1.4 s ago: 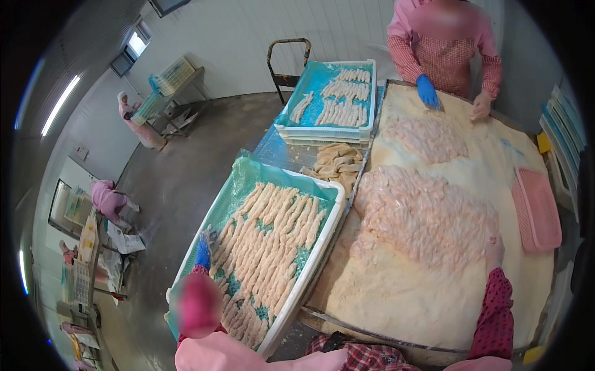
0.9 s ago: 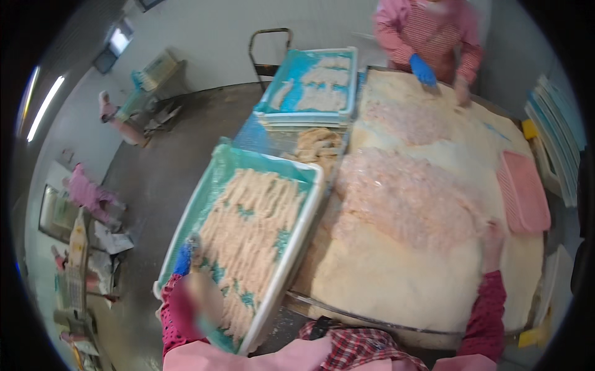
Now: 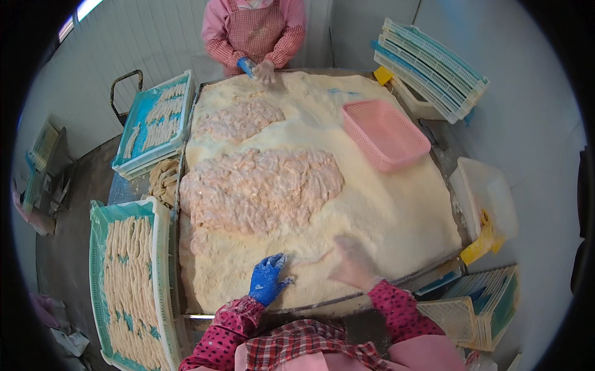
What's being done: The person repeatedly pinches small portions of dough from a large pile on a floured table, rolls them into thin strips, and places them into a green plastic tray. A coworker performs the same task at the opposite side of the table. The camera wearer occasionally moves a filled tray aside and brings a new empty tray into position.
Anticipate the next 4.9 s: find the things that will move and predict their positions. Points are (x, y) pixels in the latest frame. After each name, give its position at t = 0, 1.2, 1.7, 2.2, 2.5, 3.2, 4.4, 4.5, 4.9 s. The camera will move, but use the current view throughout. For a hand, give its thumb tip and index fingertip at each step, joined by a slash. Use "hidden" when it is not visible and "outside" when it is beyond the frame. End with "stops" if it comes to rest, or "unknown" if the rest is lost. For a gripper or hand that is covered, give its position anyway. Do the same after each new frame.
pale dough strip: (311, 260) (189, 249) (109, 287) (110, 315) hidden hidden hidden hidden hidden
pale dough strip: hidden hidden hidden (286, 186) (277, 265) (277, 265) (261, 265) (272, 268) (203, 234)
left hand: (295, 276)/(296, 256) (162, 238)/(171, 227) (93, 271)/(102, 272) (101, 300)/(104, 297) (140, 283)/(137, 268) (260, 268)/(262, 258) (256, 263)/(265, 238) (257, 264)/(262, 243) (183, 237)/(197, 227)
right hand: (329, 268)/(336, 236) (310, 186)/(312, 184) (317, 185)/(319, 177) (327, 181)/(326, 175) (327, 250)/(328, 244) (324, 263)/(319, 251) (254, 284)/(244, 260) (257, 272)/(252, 246) (333, 195)/(337, 190)

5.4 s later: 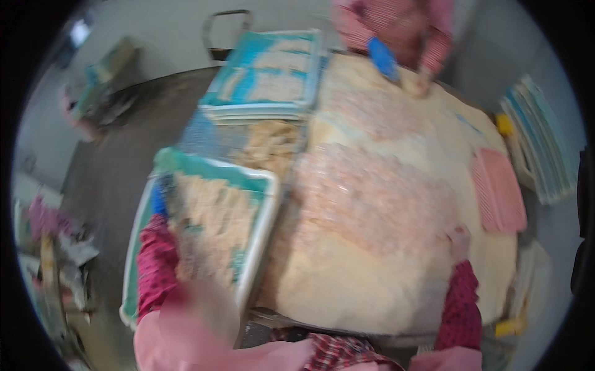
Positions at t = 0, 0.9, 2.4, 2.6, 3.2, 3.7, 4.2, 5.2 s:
pale dough strip: (449, 237) (372, 277) (161, 201) (172, 194) hidden hidden hidden hidden
pale dough strip: hidden hidden (422, 183) (442, 192) (384, 277) (376, 284) (382, 273) (151, 252)
left hand: (164, 170)/(172, 167) (368, 287)/(379, 269) (145, 190)/(149, 185) (171, 175)/(176, 171) (362, 284)/(363, 264) (364, 290)/(373, 275) (384, 274)/(387, 268) (137, 240)/(143, 233)
right hand: (452, 232)/(454, 233) (434, 291)/(439, 284) (423, 186)/(426, 181) (447, 193)/(449, 190) (382, 291)/(397, 274) (381, 300)/(390, 280) (412, 277)/(417, 264) (436, 211)/(441, 208)

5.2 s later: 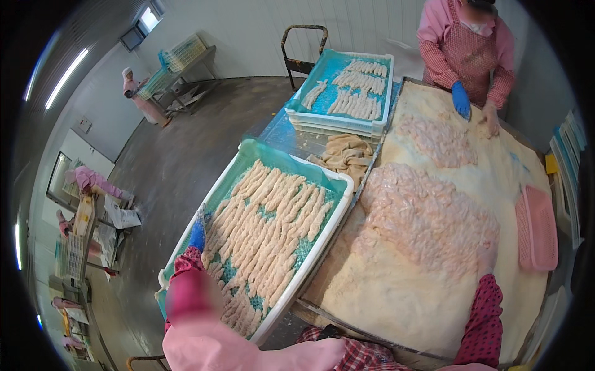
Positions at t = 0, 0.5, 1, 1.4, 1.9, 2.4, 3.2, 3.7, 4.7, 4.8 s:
pale dough strip: (208, 228) (196, 250) hidden hidden hidden hidden hidden hidden hidden hidden
pale dough strip: hidden (483, 261) (414, 298) (424, 299) (421, 291) (252, 182) (280, 192) hidden hidden hidden
pale dough strip: hidden hidden hidden hidden hidden hidden (448, 287) (448, 307) (407, 288) (408, 291)
left hand: (198, 213)/(204, 209) (189, 236)/(189, 229) (390, 296)/(390, 283) (411, 304)/(426, 294) (411, 295)/(418, 287) (233, 174)/(246, 175) (275, 183)/(281, 181) (423, 317)/(429, 303) (391, 297)/(400, 282) (395, 297)/(403, 285)
right hand: (480, 244)/(485, 242) (492, 251)/(494, 246) (431, 315)/(439, 304) (449, 319)/(464, 311) (411, 302)/(418, 277) (485, 246)/(489, 241) (446, 295)/(450, 288) (457, 317)/(469, 307) (452, 303)/(452, 297) (449, 303)/(448, 297)

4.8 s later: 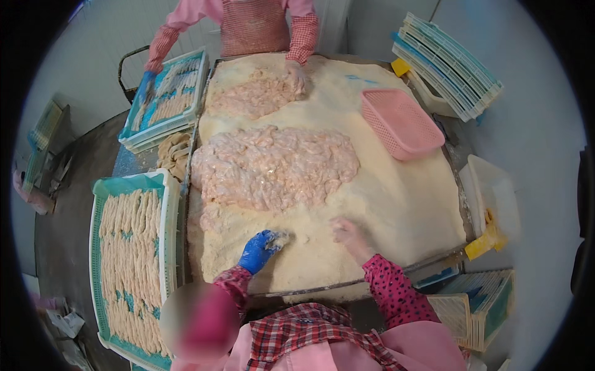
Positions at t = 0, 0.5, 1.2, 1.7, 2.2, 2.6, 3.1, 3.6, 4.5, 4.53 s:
pale dough strip: (281, 240) (284, 248) (279, 247) (281, 251) (138, 262) (107, 316) hidden hidden hidden hidden
pale dough strip: hidden hidden hidden hidden hidden (280, 141) (293, 245) (298, 241) (282, 237) (283, 242)
left hand: (276, 251)/(277, 238) (284, 249)/(281, 237) (258, 233)/(272, 216) (281, 235)/(293, 230) (126, 260)/(135, 247) (103, 319)/(105, 315) (166, 278)/(157, 259) (298, 249)/(300, 237) (273, 237)/(277, 226) (272, 236)/(279, 226)
right hand: (334, 230)/(330, 226) (323, 220)/(322, 215) (285, 247)/(281, 225) (273, 245)/(263, 223) (276, 147)/(274, 141) (277, 147)/(278, 140) (335, 228)/(332, 222) (332, 193)/(329, 188) (322, 241)/(320, 229) (320, 240)/(318, 228)

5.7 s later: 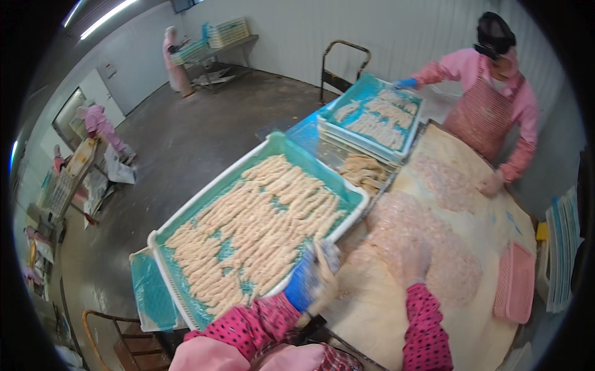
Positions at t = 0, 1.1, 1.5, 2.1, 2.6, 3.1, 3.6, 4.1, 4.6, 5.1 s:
cream plastic mesh tray: (158, 289) (158, 289) (158, 289) (158, 289) (158, 289) (158, 289) (158, 289) (158, 289) (158, 289) (144, 294)
pale dough strip: (325, 274) (216, 206) hidden hidden hidden hidden hidden hidden hidden hidden
pale dough strip: hidden (422, 254) (373, 318) (395, 319) (381, 321) (239, 163) (236, 180) hidden hidden hidden
pale dough strip: hidden hidden hidden hidden hidden hidden (416, 245) (403, 318) (396, 310) (396, 310)
left hand: (302, 243)/(321, 240) (216, 196)/(213, 190) (336, 298)/(338, 288) (389, 321)/(395, 312) (368, 306)/(381, 306) (233, 166)/(244, 160) (233, 170)/(235, 173) (167, 213)/(173, 207) (163, 334)/(171, 330) (182, 336)/(190, 338)
right hand: (403, 248)/(409, 240) (420, 254)/(424, 250) (408, 337)/(419, 326) (413, 336)/(423, 325) (392, 307)/(401, 288) (405, 243)/(408, 236) (410, 248)/(414, 242) (416, 325)/(418, 318) (411, 323)/(414, 312) (371, 357)/(391, 340)

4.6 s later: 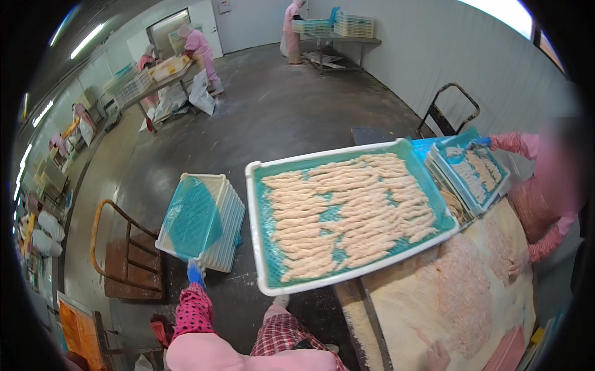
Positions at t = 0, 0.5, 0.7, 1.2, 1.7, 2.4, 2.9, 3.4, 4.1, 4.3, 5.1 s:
cream plastic mesh tray: (193, 217) (192, 222) (205, 221) (187, 194) (288, 148) (343, 203) (415, 216) (362, 201) stops
blue plastic liner sheet: (192, 219) (192, 219) (196, 210) (175, 188) (282, 145) (355, 208) (406, 196) (430, 207) (356, 122) (360, 147) (353, 99)
left hand: (187, 260)/(195, 259) (195, 270)/(200, 275) (203, 264)/(205, 269) (182, 245)/(186, 243) (188, 250)/(193, 245) (232, 242)/(236, 236) (332, 196)/(335, 163) (410, 129)/(420, 125) (207, 115)/(209, 101) (246, 180)/(257, 176) (189, 122)/(191, 110)
right hand: (431, 352)/(436, 344) (405, 362)/(426, 353) (410, 370)/(430, 365) (419, 331)/(439, 324) (368, 210)/(403, 198) (399, 242)/(422, 237) (394, 243)/(400, 228) (492, 213)/(492, 203) (519, 165)/(522, 161) (469, 185)/(466, 177) (512, 117)/(506, 103)

